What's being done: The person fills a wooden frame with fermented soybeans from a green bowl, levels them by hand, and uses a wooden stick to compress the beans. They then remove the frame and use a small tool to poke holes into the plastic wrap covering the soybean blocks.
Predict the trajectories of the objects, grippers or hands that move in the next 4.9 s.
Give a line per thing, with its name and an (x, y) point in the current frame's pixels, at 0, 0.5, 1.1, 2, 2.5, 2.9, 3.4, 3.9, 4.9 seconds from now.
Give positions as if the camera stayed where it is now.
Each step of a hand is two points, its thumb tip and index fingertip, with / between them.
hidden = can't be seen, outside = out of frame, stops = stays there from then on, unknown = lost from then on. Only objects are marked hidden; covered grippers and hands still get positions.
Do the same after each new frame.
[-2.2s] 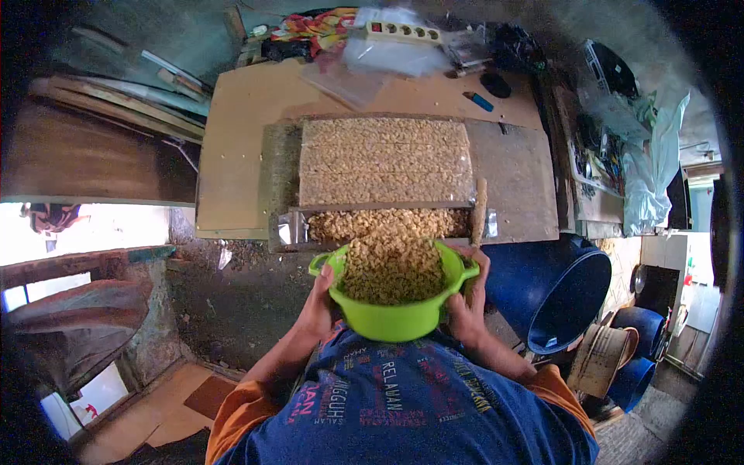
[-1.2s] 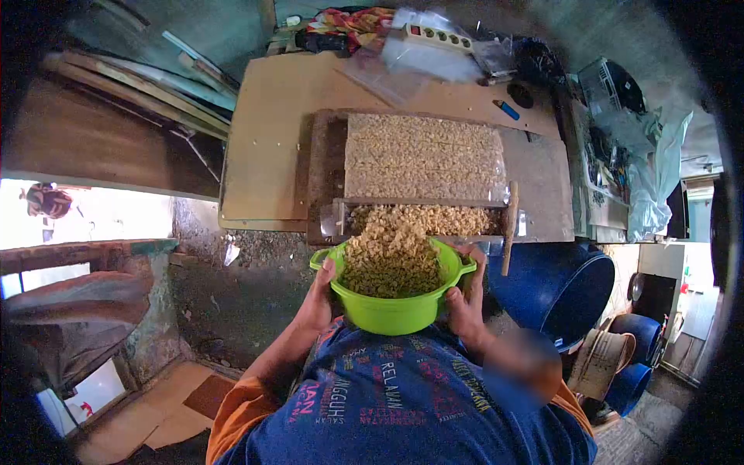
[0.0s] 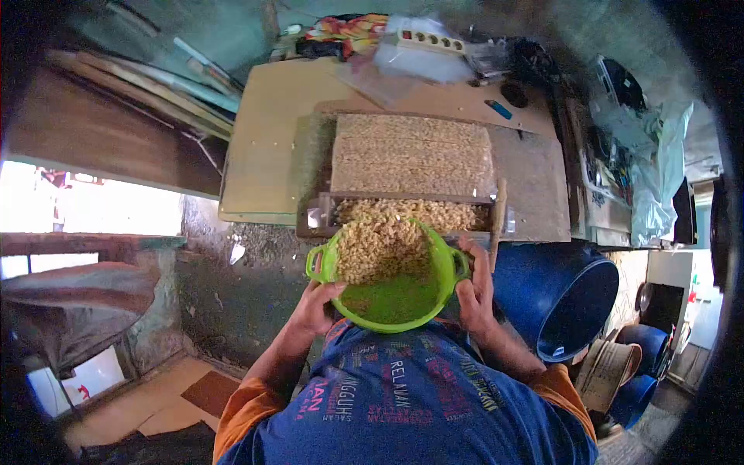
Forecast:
green plastic bowl: (388, 273) (323, 293) (321, 292) (319, 286) (316, 285) stops
left hand: (338, 287)/(344, 260) (297, 313)/(281, 276) (287, 306)/(282, 272) (287, 300)/(283, 265) stops
right hand: (450, 283)/(465, 239) (308, 264)/(313, 264) (311, 258)/(301, 270) (340, 198)/(341, 191) (340, 205)/(345, 196) (345, 210)/(339, 199) (312, 291)/(310, 270) (300, 282)/(297, 294) (320, 214)/(320, 204)

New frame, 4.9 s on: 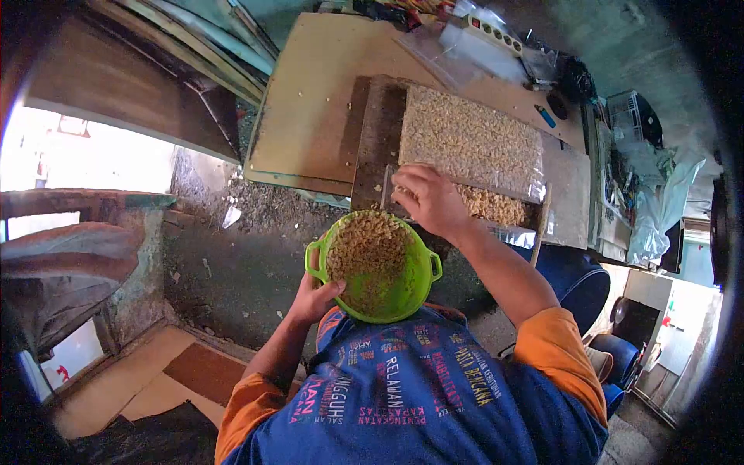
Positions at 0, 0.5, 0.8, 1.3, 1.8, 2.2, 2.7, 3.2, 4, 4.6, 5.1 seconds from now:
green plastic bowl: (374, 266) (374, 266) (375, 265) (379, 267) (386, 267) (385, 267) (381, 269) (379, 269) (384, 268) (395, 270) (394, 271)
left hand: (342, 282)/(327, 237) (343, 281)/(329, 233) (343, 280)/(330, 235) (346, 282)/(332, 239) (356, 281)/(339, 238) (353, 284)/(339, 237) (350, 286)/(334, 237) (348, 284)/(334, 236) (353, 283)/(335, 240) (361, 285)/(347, 241) (362, 287)/(346, 244)
right hand: (399, 190)/(398, 178) (416, 186)/(416, 172) (421, 197)/(422, 182) (462, 199)/(462, 186) (372, 287)/(369, 273) (365, 279)/(361, 286) (420, 175)/(416, 172) (403, 198)/(401, 183) (460, 203)/(460, 189) (509, 209)/(507, 198) (467, 208)/(458, 193)

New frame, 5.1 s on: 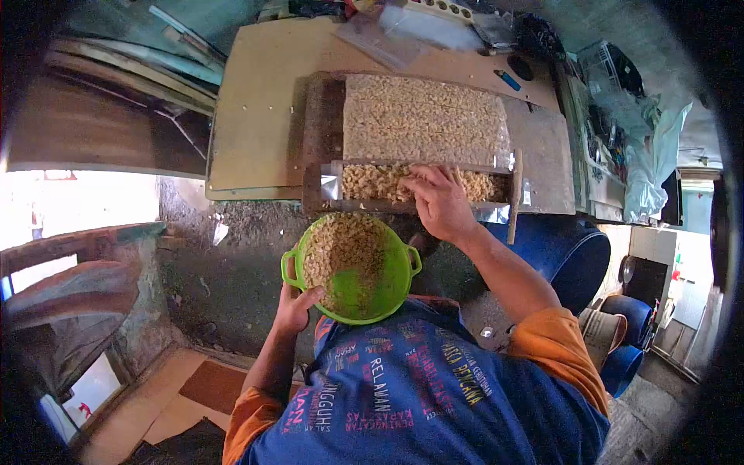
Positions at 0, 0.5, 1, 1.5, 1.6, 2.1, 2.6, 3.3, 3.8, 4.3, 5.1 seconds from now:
green plastic bowl: (352, 269) (342, 267) (332, 268) (365, 271) (377, 270) (411, 267) (425, 265) (445, 266) (453, 267) stops
left hand: (319, 288)/(303, 248) (310, 287)/(294, 246) (303, 286)/(286, 242) (336, 291)/(314, 249) (346, 291)/(324, 247) (379, 292)/(359, 244) (392, 282)/(381, 253) (430, 287)/(398, 247) (436, 290)/(411, 247) (436, 285)/(411, 243) (435, 284)/(408, 242)
right hand: (419, 191)/(407, 178) (376, 196)/(361, 182) (349, 237)/(339, 224) (382, 300)/(374, 292) (373, 310)/(365, 305) (444, 196)/(441, 204) (500, 172)/(498, 171) (449, 241)/(438, 238) (417, 252)/(401, 259) (481, 208)/(468, 218) (513, 174)/(511, 171)

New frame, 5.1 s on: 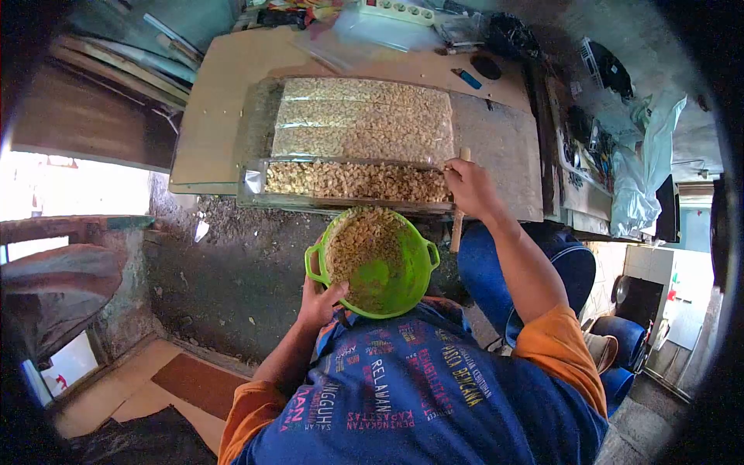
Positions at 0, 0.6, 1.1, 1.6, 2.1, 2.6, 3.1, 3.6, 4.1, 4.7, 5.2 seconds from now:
right hand: (446, 170)/(447, 167) (377, 241)/(371, 238) (342, 247)/(334, 258) (406, 156)/(403, 166) (404, 182)/(404, 166) (408, 188)/(407, 173) (431, 189)/(430, 176) (457, 179)/(448, 168) (453, 186)/(451, 176) (456, 173)/(448, 164) (453, 179)/(444, 169)

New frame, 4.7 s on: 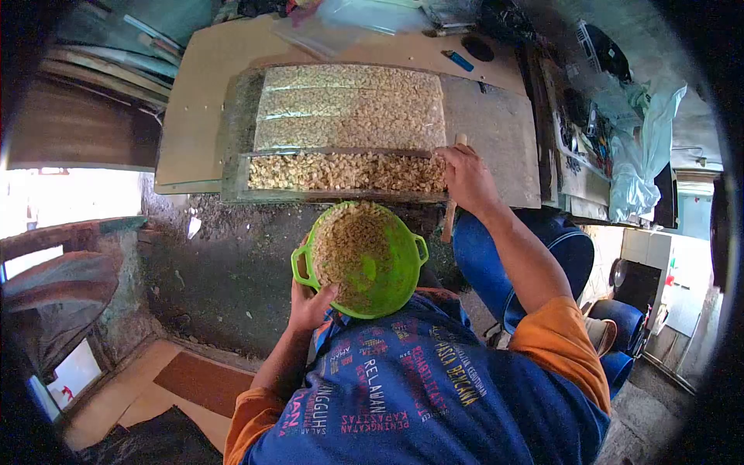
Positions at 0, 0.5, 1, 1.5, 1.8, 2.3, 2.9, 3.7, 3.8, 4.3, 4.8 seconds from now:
green plastic bowl: (362, 260) (364, 260) (366, 259) (365, 260) (363, 261) (356, 263) (353, 263) (358, 265) (357, 265) (344, 265) (300, 270)
left hand: (335, 282)/(311, 236) (335, 283)/(313, 237) (339, 282)/(315, 237) (338, 284)/(314, 242) (336, 285)/(313, 238) (333, 287)/(306, 240) (327, 288)/(300, 244) (335, 291)/(306, 244) (332, 290)/(305, 245) (320, 290)/(291, 243) (270, 300)/(252, 257)
right hand: (449, 160)/(440, 151) (446, 166)/(435, 156) (463, 185)/(451, 173) (443, 173)/(428, 159) (424, 180)/(407, 168) (388, 183)/(367, 174) (385, 186)/(382, 171) (363, 282)/(350, 269) (361, 288)/(349, 275) (379, 173)/(380, 164) (326, 156)/(325, 146)

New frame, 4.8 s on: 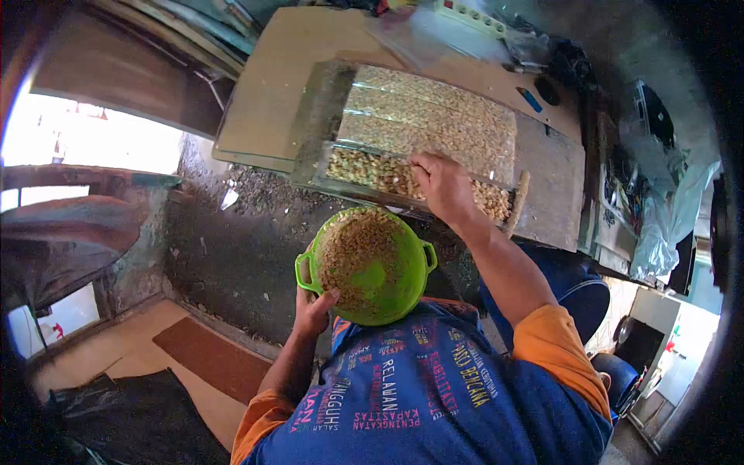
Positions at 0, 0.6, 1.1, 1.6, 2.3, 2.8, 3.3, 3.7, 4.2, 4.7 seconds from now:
green plastic bowl: (367, 266) (257, 241) (247, 233) (274, 229) (225, 211) (240, 129) (251, 119) stops
wooden stick: (517, 207) (517, 207) (517, 207) (517, 207) (517, 207) (514, 215) (536, 226) (467, 198) (398, 169) (352, 189)
left hand: (335, 290)/(317, 244) (226, 266)/(211, 244) (228, 254)/(222, 229) (253, 245)/(250, 214) (190, 231)/(201, 211) (205, 151)/(212, 139) (217, 142)/(225, 134) (214, 156)/(220, 155) (341, 224)/(339, 180) (330, 232)/(330, 191)
right hand: (415, 165)/(415, 155) (343, 151)/(338, 143) (297, 171)/(297, 164) (298, 184)/(303, 177) (338, 202)/(347, 178) (509, 233)/(503, 234) (517, 254)/(518, 246) (441, 241)/(445, 230) (384, 207)/(387, 202) (347, 226)/(355, 221)

